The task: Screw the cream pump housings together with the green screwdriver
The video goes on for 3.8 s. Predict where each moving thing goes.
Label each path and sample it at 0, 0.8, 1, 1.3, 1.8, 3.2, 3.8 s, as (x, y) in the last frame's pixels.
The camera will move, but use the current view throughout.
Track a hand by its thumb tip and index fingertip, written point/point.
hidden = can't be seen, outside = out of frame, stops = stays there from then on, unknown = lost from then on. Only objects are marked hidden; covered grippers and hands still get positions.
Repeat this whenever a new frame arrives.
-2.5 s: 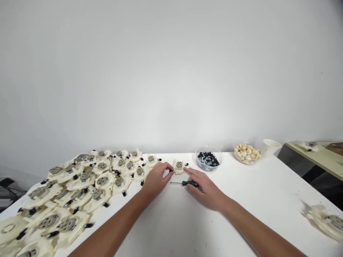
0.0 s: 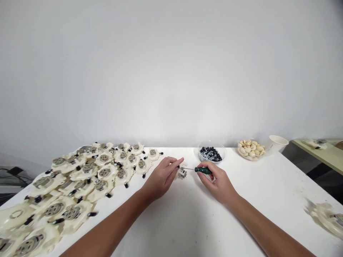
green-handled screwdriver: (196, 169) (195, 188) (193, 192) (191, 191) (194, 203) stops
cream pump housing: (181, 173) (178, 169) (178, 166) (179, 168) (186, 181) stops
small black cap nut: (176, 164) (174, 160) (173, 159) (175, 161) (182, 169) stops
left hand: (176, 170)/(185, 159) (173, 163)/(179, 157) (173, 161)/(177, 156) (173, 164)/(179, 158) (182, 171)/(187, 167) (183, 172)/(185, 172) (182, 171)/(184, 170)
right hand: (200, 173)/(198, 170) (199, 171)/(197, 179) (196, 175)/(198, 187) (193, 180)/(193, 184) (191, 182)/(192, 181) (193, 178)/(192, 183) (193, 177)/(192, 181)

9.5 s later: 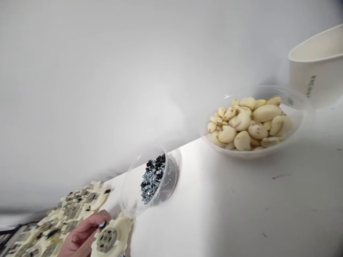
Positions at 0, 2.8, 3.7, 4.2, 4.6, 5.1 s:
small black cap nut: hidden (78, 246) outside outside outside outside

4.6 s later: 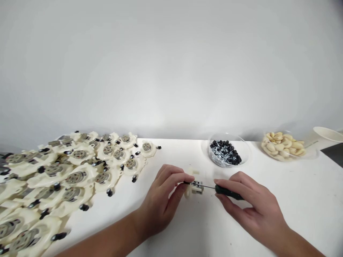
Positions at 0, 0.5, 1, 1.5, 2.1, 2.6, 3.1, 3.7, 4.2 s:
left hand: (181, 186)/(194, 180) (182, 186)/(196, 178) (182, 185)/(195, 178) (182, 185)/(195, 177) (183, 184)/(192, 172) (185, 182)/(189, 180) stops
right hand: (224, 194)/(215, 184) (225, 193)/(216, 184) (225, 192)/(217, 183) (225, 192)/(215, 183) (225, 193)/(215, 184) (225, 192)/(215, 184) (226, 192)/(216, 183) (226, 195)/(221, 189) (226, 195)/(220, 186)

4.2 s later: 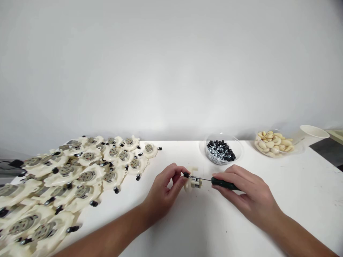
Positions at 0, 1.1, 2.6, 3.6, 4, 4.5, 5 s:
right hand: (219, 186)/(213, 178) (217, 182)/(216, 183) (219, 187)/(216, 181) (217, 188)/(214, 180) (214, 187)/(214, 186) (215, 187)/(217, 186) (214, 189)/(217, 191)

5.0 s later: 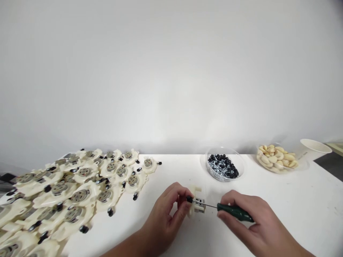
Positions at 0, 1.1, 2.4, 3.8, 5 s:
green-handled screwdriver: (221, 208) (222, 209) (223, 208) (225, 214) (224, 212)
right hand: (220, 213)/(222, 215) (225, 216)/(221, 209) (221, 212)/(226, 221) (224, 220)/(227, 220) (225, 219)/(225, 217)

